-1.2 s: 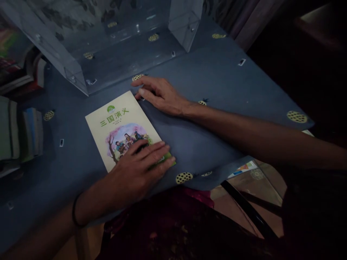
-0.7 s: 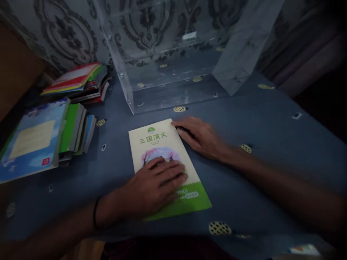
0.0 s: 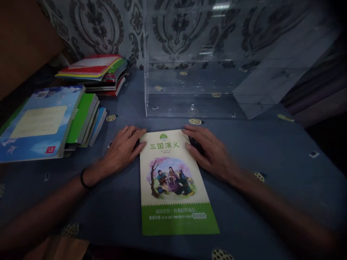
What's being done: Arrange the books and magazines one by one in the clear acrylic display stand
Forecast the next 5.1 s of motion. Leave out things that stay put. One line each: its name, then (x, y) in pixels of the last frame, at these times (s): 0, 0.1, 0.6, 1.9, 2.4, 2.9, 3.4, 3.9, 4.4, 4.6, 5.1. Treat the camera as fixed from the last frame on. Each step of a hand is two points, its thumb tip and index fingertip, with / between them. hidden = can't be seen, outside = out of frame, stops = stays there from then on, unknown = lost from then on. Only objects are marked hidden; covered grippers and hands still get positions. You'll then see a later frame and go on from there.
right hand: (186, 145)/(178, 132) (174, 144)/(165, 133) (178, 142)/(171, 132) (189, 234)/(186, 192) (188, 232)/(185, 191) (188, 231)/(187, 193) (150, 187)/(143, 152) (143, 161)/(142, 136) (184, 142)/(173, 130) (188, 140)/(176, 127) (181, 142)/(174, 128)

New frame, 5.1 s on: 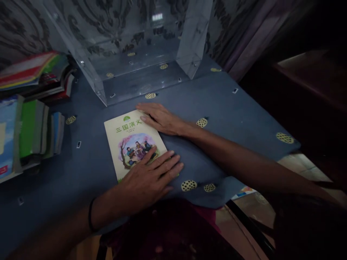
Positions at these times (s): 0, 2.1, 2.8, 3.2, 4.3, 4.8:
cream and green illustrated book: (137, 147) (109, 142) (115, 138) (115, 141) (121, 144) (131, 105)
left hand: (174, 187)/(185, 168) (82, 118)/(104, 116) (66, 120)/(102, 113) (68, 119)/(102, 113) unknown
right hand: (139, 118)/(134, 109) (123, 109)/(119, 116) (131, 109)/(135, 109) (125, 115)/(128, 108) (137, 109)/(129, 112) outside/(138, 42)

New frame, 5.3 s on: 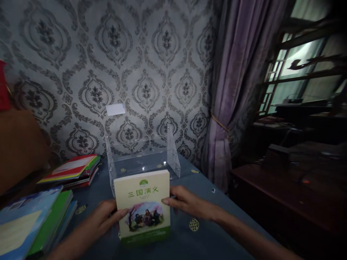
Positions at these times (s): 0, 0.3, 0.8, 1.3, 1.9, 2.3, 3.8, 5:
cream and green illustrated book: (144, 209) (148, 160) (155, 103) (157, 112) (156, 117) stops
glossy blue fairy-tale book: (16, 230) (16, 230) (16, 230) (16, 230) (16, 230) (16, 230) (16, 230) outside
left hand: (129, 210)/(128, 213) (136, 161)/(132, 165) (143, 105)/(142, 107) (147, 112)/(146, 115) (148, 117)/(147, 120) (146, 120)/(144, 123) unknown
right hand: (162, 199)/(156, 203) (164, 154)/(158, 157) (164, 105)/(164, 100) (165, 112)/(165, 108) (167, 116)/(165, 114) (166, 120)/(164, 120) (166, 124)/(164, 122) (128, 232)/(128, 234)

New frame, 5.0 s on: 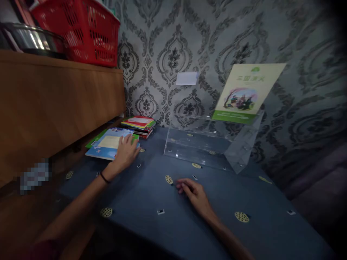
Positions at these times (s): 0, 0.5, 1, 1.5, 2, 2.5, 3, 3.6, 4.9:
glossy blue fairy-tale book: (111, 143) (110, 144) (128, 170) (170, 195) (174, 194) stops
left hand: (139, 147)/(139, 142) (109, 156)/(115, 147) (130, 189)/(141, 176) (171, 227)/(177, 208) (161, 173)/(163, 162) (150, 163)/(158, 151) (149, 162)/(157, 150) (169, 172)/(173, 166) (187, 239)/(203, 239)
right hand: (180, 181)/(176, 182) (181, 186)/(177, 185) (163, 172)/(156, 173) (181, 170)/(183, 169) (184, 169)/(184, 163) (174, 173)/(169, 163) (156, 175)/(155, 164) (190, 166)/(182, 160) (188, 170)/(181, 164)

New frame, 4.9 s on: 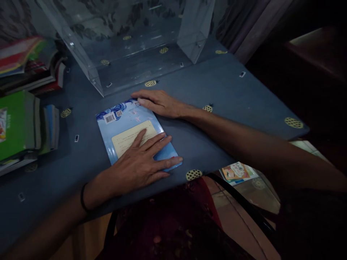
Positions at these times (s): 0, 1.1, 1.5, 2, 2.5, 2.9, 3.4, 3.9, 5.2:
glossy blue fairy-tale book: (136, 141) (136, 141) (136, 141) (136, 141) (135, 144) (108, 135) (137, 131) (136, 135) (136, 135)
left hand: (167, 172)/(180, 160) (151, 186)/(165, 173) (144, 175)/(148, 155) (117, 153)/(113, 136) (102, 144)/(94, 125) (90, 156)/(92, 119) (131, 161)/(144, 144) (137, 171)/(136, 157) (77, 168)/(83, 156)
right hand: (137, 102)/(128, 98) (103, 144)/(95, 131) (135, 118)/(126, 106) (149, 175)/(134, 162) (140, 187)/(130, 172) (129, 182)/(115, 146) (194, 104)/(175, 104) (98, 162)/(92, 154) (105, 182)/(89, 173)

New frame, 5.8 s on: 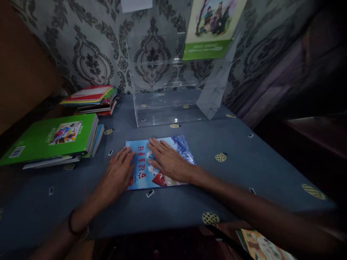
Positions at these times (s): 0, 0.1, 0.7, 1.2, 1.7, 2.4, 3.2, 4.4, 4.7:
left hand: (132, 163)/(136, 154) (133, 163)/(136, 154) (168, 151)/(170, 142) (186, 165)/(192, 156) (190, 185)/(202, 179) (193, 183)/(199, 175) (175, 140)/(185, 142) (175, 126)/(179, 133) (175, 150)/(172, 136)
right hand: (146, 161)/(143, 146) (156, 157)/(153, 144) (192, 128)/(179, 126) (192, 128)/(179, 126) (191, 131)/(177, 128) (193, 132)/(178, 131) (168, 184)/(155, 178) (162, 157)/(157, 144) (176, 158)/(168, 145)

